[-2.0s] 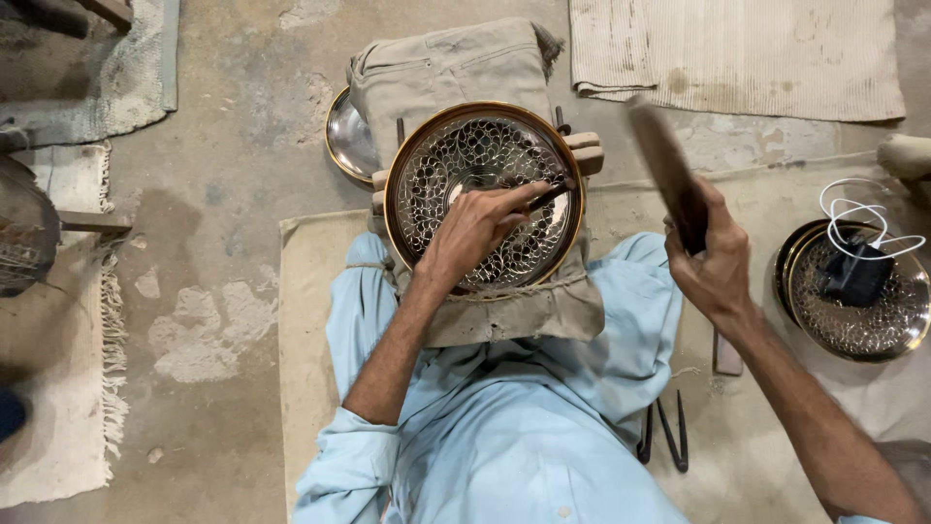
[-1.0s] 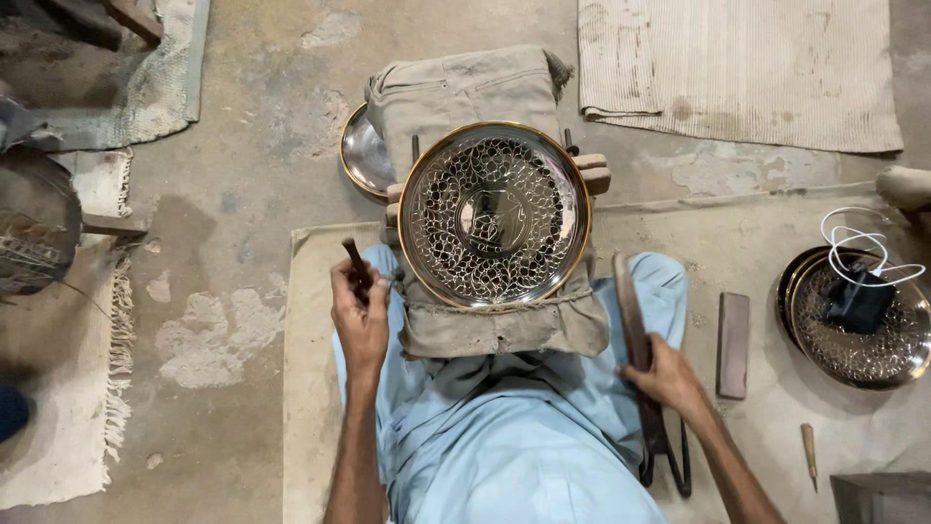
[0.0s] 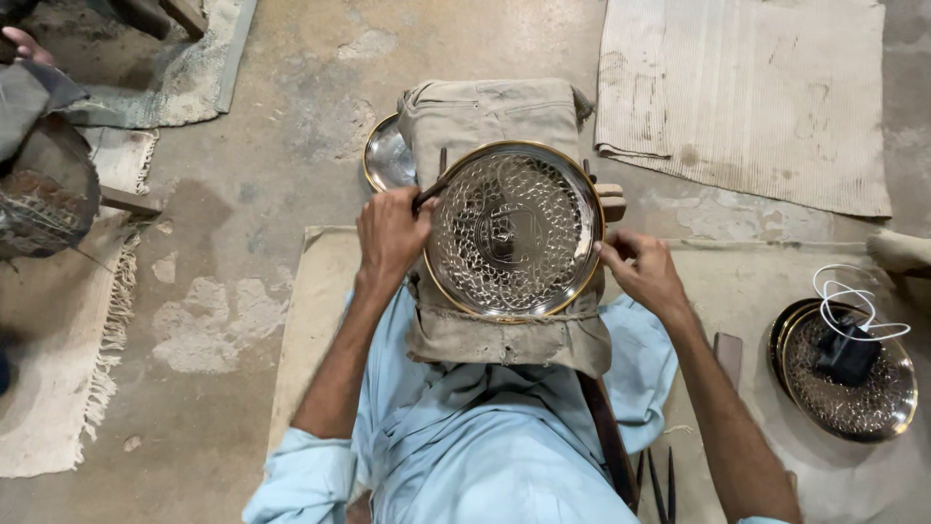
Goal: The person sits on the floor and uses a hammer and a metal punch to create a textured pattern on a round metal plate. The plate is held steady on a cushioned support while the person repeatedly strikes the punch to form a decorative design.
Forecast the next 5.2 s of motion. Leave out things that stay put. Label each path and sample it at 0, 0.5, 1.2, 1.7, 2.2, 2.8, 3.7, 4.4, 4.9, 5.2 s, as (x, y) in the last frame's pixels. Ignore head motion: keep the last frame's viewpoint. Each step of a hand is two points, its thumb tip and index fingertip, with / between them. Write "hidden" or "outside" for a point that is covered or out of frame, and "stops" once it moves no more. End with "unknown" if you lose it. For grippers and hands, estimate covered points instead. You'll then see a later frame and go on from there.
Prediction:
dark metal punch: (429, 194) (417, 188) (394, 214) (482, 184) (513, 181) (523, 181) (520, 182) (522, 180) (530, 183) (531, 186)
long wooden striking stick (hammer): (607, 429) (607, 429) (607, 429) (607, 429) (656, 407) (664, 189) (637, 161) (632, 150) (639, 173) (644, 162)
left hand: (435, 198)/(421, 201) (436, 190)/(426, 185) (421, 226)/(387, 197) (498, 209)/(472, 164) (520, 208)/(511, 166) (523, 210)/(518, 165) (519, 207)/(518, 167) (522, 209)/(519, 167) (524, 210)/(525, 168) (523, 210)/(529, 170)
right hand: (596, 245)/(599, 244) (610, 236)/(611, 239) (596, 278)/(604, 297) (620, 373)/(631, 353) (655, 388)/(657, 385) (661, 244)/(686, 186) (665, 198)/(639, 137) (665, 201)/(643, 139) (669, 220)/(652, 154) (679, 211)/(667, 141)

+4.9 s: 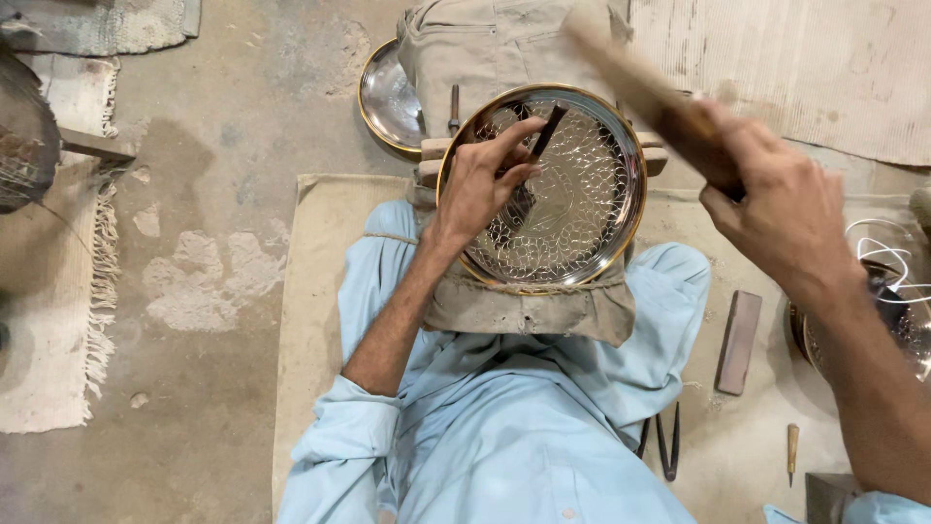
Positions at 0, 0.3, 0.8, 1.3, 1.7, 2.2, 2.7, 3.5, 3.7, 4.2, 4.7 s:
dark metal punch: (545, 137) (546, 140) (544, 139) (510, 129) (529, 141) (538, 142) (548, 147) (574, 178) (573, 188) (576, 204) (570, 176)
long wooden striking stick (hammer): (698, 141) (712, 131) (708, 148) (695, 161) (687, 162) (716, 136) (707, 139) (659, 227) (696, 246) (658, 245) (676, 229)
left hand: (536, 169)/(540, 118) (535, 169)/(544, 120) (535, 171)/(541, 120) (518, 161)/(508, 112) (528, 172)/(527, 123) (533, 174)/(534, 124) (531, 175)/(547, 130) (543, 195)/(582, 164) (540, 193)/(587, 173) (535, 191)/(583, 181) (537, 185)/(583, 163)
right hand: (711, 187)/(702, 105) (727, 178)/(728, 91) (728, 194)/(727, 113) (718, 211)/(718, 132) (710, 213)/(706, 135) (708, 184)/(722, 107) (698, 201)/(707, 118) (667, 259)/(698, 210) (661, 269)/(693, 230) (672, 259)/(683, 234) (672, 257)/(702, 212)

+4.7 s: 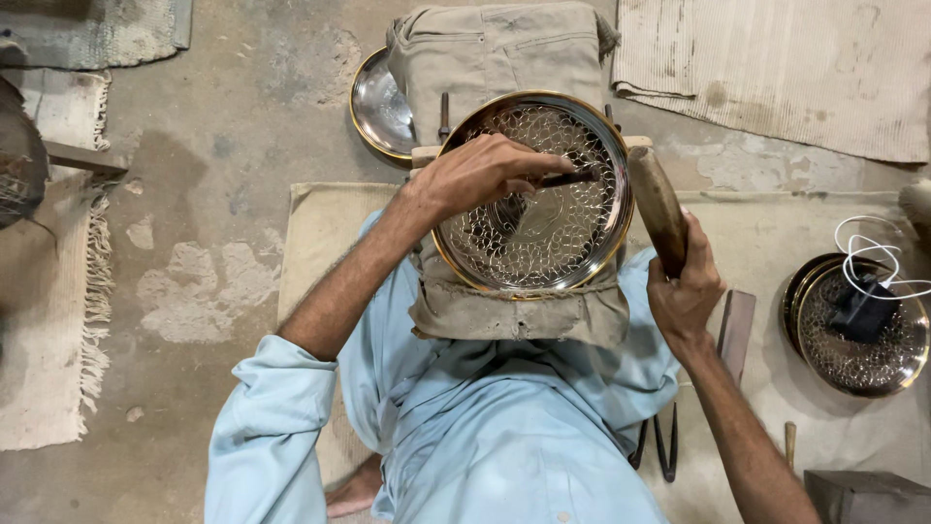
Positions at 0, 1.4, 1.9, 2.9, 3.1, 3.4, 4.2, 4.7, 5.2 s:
dark metal punch: (561, 179) (523, 152) (487, 152) (464, 158) (475, 155) (491, 150) (517, 138) (522, 139) (507, 140)
long wooden striking stick (hammer): (665, 229) (703, 114) (645, 90) (629, 81) (602, 75) (668, 108) (678, 111) (676, 119) (680, 149)
left hand: (529, 188)/(574, 166) (513, 180)/(522, 134) (498, 176)/(480, 137) (491, 175)/(461, 146) (496, 173)/(466, 137) (504, 171)/(480, 128) (518, 169)/(512, 119) (516, 172)/(520, 126) (511, 171)/(503, 125)
right hand: (663, 256)/(690, 212) (684, 166)/(705, 90) (669, 114)/(627, 56) (619, 91)/(548, 62) (631, 98)/(570, 56) (674, 123)/(617, 71) (698, 139)/(666, 75) (701, 156)/(690, 79) (704, 192)/(696, 120)

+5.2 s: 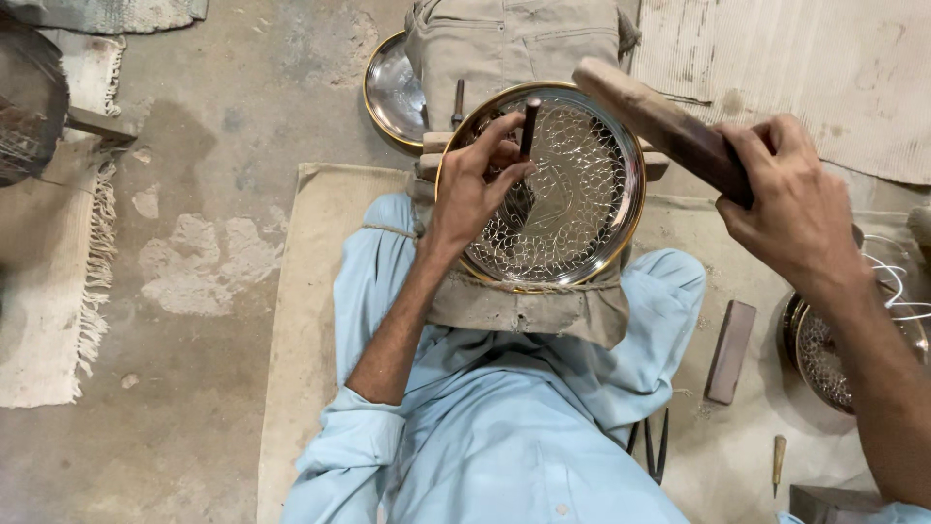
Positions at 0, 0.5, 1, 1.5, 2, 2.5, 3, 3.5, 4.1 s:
dark metal punch: (528, 131) (550, 142) (543, 140) (518, 139) (504, 146) (499, 149) (502, 152) (500, 155) (509, 159)
long wooden striking stick (hammer): (706, 153) (699, 171) (721, 135) (691, 98) (661, 82) (650, 79) (649, 81) (639, 84) (685, 114)
left hand: (529, 164)/(525, 115) (534, 168)/(552, 123) (533, 172)/(542, 123) (521, 166)/(512, 122) (518, 171)/(495, 128) (515, 172)/(493, 134) (519, 176)/(496, 137) (518, 178)/(493, 137) (519, 179)/(499, 141)
right hand: (725, 199)/(725, 125) (710, 212)/(698, 140) (721, 182)/(727, 99) (707, 144)/(688, 63) (687, 121)/(643, 45) (680, 120)/(636, 44) (680, 118)/(636, 48) (666, 119)/(621, 50) (688, 130)/(638, 65)

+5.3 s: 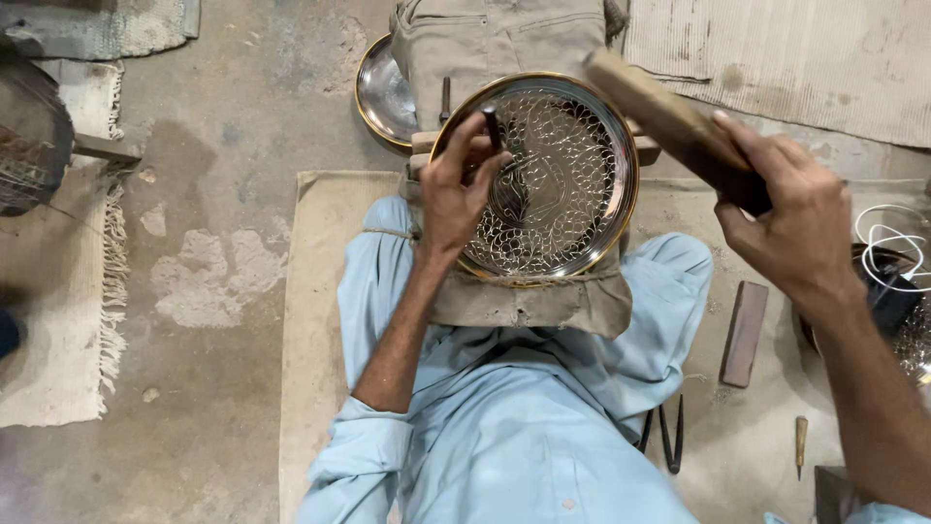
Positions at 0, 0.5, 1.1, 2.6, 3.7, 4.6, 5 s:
dark metal punch: (495, 135) (557, 148) (563, 154) (567, 159) (564, 163) (562, 172) (501, 129)
long wooden striking stick (hammer): (713, 156) (704, 232) (676, 205) (684, 190) (691, 186) (690, 198) (711, 166)
left hand: (509, 153)/(498, 115) (537, 172)/(561, 126) (538, 181)/(571, 137) (538, 185)/(575, 139) (543, 191)/(573, 144) (540, 194)/(569, 151) (512, 154)/(494, 110)
right hand: (720, 192)/(722, 114) (673, 274)/(712, 226) (660, 249)/(695, 193) (691, 233)/(703, 194) (712, 215)/(722, 181) (702, 230)/(708, 195) (698, 213)/(729, 155)

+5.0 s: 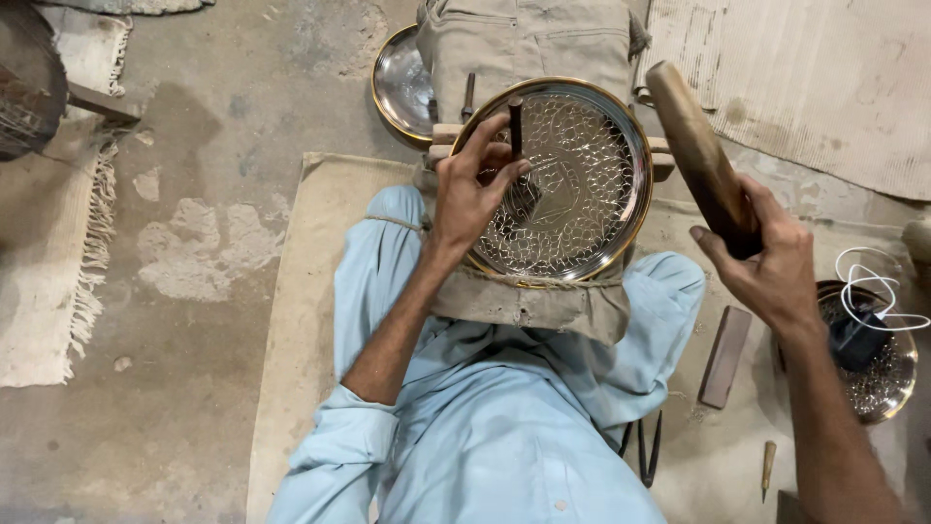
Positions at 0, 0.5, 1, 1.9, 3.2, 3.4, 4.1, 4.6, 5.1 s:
dark metal punch: (516, 134) (530, 133) (531, 133) (491, 146) (485, 152) (489, 154) (508, 151) (490, 160) (503, 161)
long wooden striking stick (hammer): (716, 186) (703, 160) (701, 89) (649, 69) (606, 63) (621, 79) (666, 87) (632, 78) (641, 87)
left hand: (525, 160)/(511, 115) (527, 166)/(527, 118) (525, 167)/(524, 117) (508, 166)/(479, 132) (508, 171)/(483, 143) (508, 170)/(488, 140) (515, 175)/(500, 135) (508, 180)/(485, 146) (514, 182)/(495, 144)
right hand: (700, 231)/(734, 178) (718, 196)/(700, 133) (723, 148)/(705, 73) (639, 80)/(592, 35) (647, 95)/(595, 35) (655, 100)/(600, 39) (690, 112)/(647, 48) (642, 97)/(594, 36) (677, 111)/(623, 49)

